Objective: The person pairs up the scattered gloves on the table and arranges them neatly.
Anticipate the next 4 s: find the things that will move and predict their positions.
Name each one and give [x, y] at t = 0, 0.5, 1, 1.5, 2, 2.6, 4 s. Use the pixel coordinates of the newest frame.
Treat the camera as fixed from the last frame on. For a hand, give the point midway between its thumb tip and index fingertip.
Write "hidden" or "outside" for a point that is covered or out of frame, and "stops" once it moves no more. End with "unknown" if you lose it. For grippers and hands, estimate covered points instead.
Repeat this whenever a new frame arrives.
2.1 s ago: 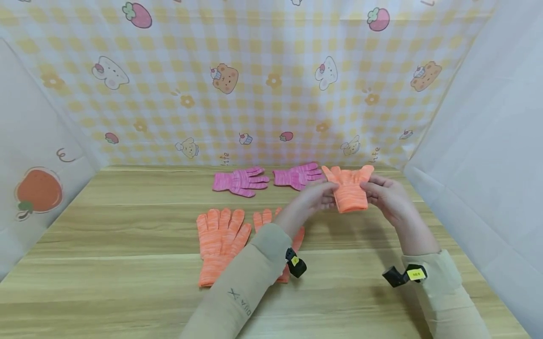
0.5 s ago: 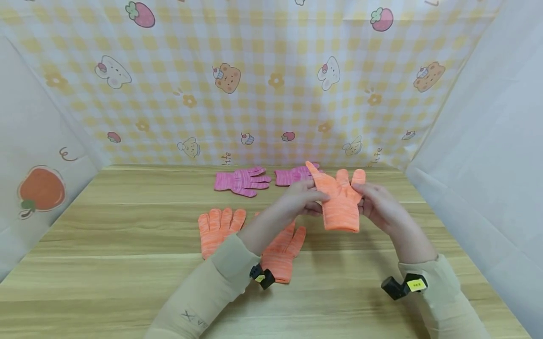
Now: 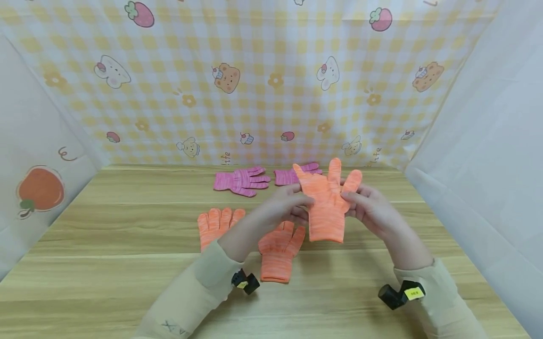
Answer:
orange knit glove: [326, 204] [308, 210] [295, 216] [285, 224] [281, 233] [279, 239] [279, 245]
left hand: [314, 198] [286, 194] [274, 198] [267, 203] [263, 208] [261, 216] [263, 240]
right hand: [336, 189] [321, 201] [310, 208] [302, 216] [295, 221] [293, 227] [296, 237]

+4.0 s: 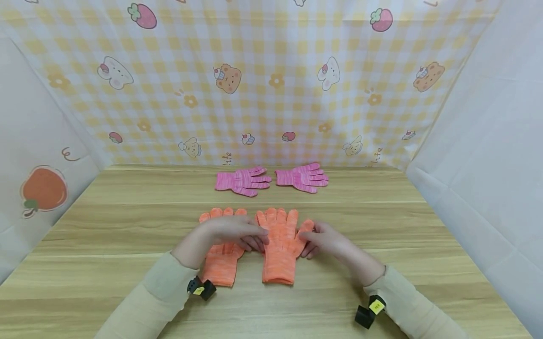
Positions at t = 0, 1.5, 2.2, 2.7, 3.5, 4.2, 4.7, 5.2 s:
left hand: [264, 240] [272, 265] [267, 283] [265, 284] [263, 284] [265, 292] [266, 295] [277, 293]
right hand: [297, 236] [302, 224] [299, 228] [299, 228] [303, 231] stops

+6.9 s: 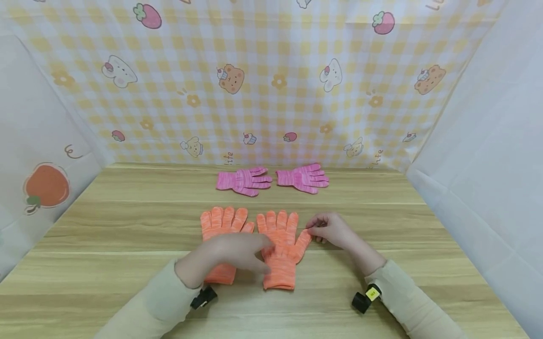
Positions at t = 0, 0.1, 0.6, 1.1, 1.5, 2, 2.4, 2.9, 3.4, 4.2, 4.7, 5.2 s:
left hand: [269, 262] [270, 257] [272, 231] [271, 206] [274, 186] [274, 175] [272, 170] [274, 169] [276, 169] [279, 169] [282, 173] [289, 178]
right hand: [304, 231] [305, 229] [313, 211] [321, 196] [327, 184] [330, 175] [331, 174] [329, 173] [327, 172] [324, 173] stops

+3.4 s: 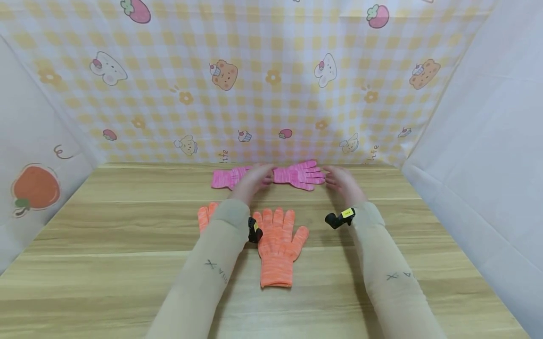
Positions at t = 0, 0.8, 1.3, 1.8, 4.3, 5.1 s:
pink knit glove: [300, 174] [302, 175] [303, 177] [305, 179] [309, 176] [315, 182]
left hand: [272, 167] [275, 166] [278, 171] [285, 175] [301, 172] [307, 178]
right hand: [323, 169] [320, 170] [321, 173] [322, 174] [325, 184] [327, 187]

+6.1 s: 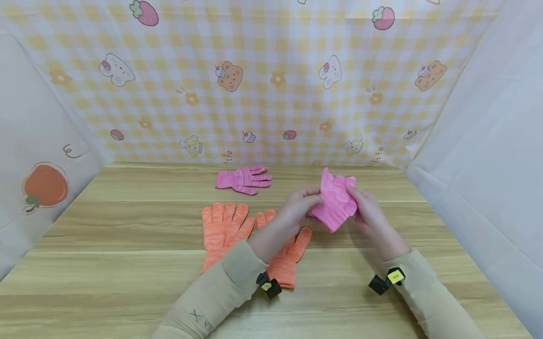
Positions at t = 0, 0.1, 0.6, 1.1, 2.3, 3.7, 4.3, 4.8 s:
pink knit glove: [334, 202] [336, 204] [340, 211] [344, 219] [344, 232] stops
left hand: [322, 196] [323, 198] [328, 211] [332, 222] [334, 238] [329, 235] [341, 257] [340, 272]
right hand: [342, 188] [342, 188] [341, 192] [342, 202] [340, 215] [350, 211] [346, 219] [344, 227]

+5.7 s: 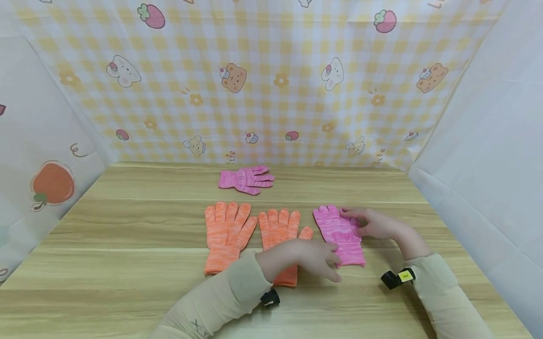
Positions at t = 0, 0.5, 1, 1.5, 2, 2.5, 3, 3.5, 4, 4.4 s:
left hand: [340, 275] [339, 275] [342, 254] [320, 218] [287, 194] [265, 177] [241, 168] [225, 165] [216, 163] [214, 165]
right hand: [346, 224] [345, 221] [341, 206] [330, 194] [312, 180] [302, 170] [294, 164] [290, 164] [283, 164] [279, 164]

